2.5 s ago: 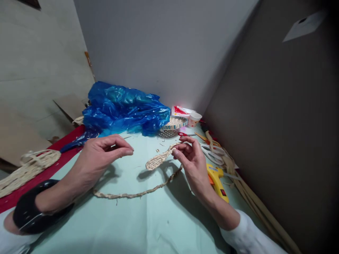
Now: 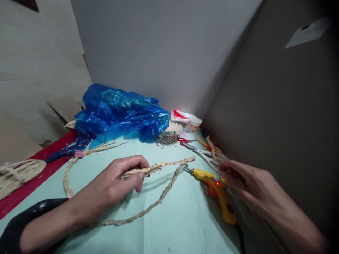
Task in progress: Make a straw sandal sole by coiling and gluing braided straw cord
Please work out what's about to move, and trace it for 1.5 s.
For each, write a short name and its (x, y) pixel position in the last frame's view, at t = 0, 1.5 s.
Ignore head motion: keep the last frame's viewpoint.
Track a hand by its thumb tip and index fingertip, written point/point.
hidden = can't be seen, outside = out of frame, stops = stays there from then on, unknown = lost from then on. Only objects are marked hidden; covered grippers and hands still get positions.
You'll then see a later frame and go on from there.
coiled straw sole with trailing braided cord: (136, 172) (148, 196)
left hand: (148, 174)/(145, 184) (145, 195)/(159, 189)

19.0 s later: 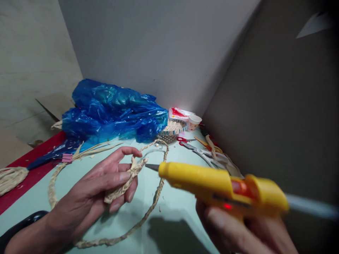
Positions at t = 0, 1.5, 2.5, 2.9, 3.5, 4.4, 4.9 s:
coiled straw sole with trailing braided cord: (124, 183) (128, 188) (127, 176) (130, 176) (129, 173) (139, 174) (144, 181)
yellow hot glue gun: (228, 192) (221, 192) stops
left hand: (134, 167)/(138, 154) (142, 181)/(145, 177) (136, 173)/(143, 165) (137, 170)/(142, 161) (135, 172)/(134, 164) (144, 175)/(149, 181) (154, 183)/(156, 188)
right hand: (200, 195)/(195, 212) (173, 171)/(158, 168) (171, 181)/(164, 180) (163, 185)/(156, 175) (148, 177)/(149, 167) (141, 181)/(146, 150) (144, 193)/(144, 168)

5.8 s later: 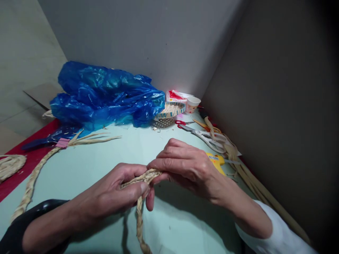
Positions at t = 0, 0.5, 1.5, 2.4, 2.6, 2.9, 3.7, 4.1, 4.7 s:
coiled straw sole with trailing braided cord: (142, 179) (142, 181) (142, 170) (150, 181) (153, 182) (150, 176) (143, 167) (146, 169) (150, 168)
left hand: (157, 182)/(153, 209) (153, 186)/(151, 208) (152, 171)/(150, 185) (156, 170)/(160, 170) (157, 170)/(160, 172) (154, 163)/(154, 165) (147, 156)/(147, 156) (144, 152)/(147, 147) (123, 136)/(121, 139)
right hand: (155, 180)/(148, 174) (153, 184)/(147, 175) (150, 160)/(150, 167) (152, 157)/(152, 133) (150, 158)/(151, 135) (160, 147)/(158, 140) (149, 169)/(152, 177) (152, 173)/(153, 178) (154, 169)/(159, 172)

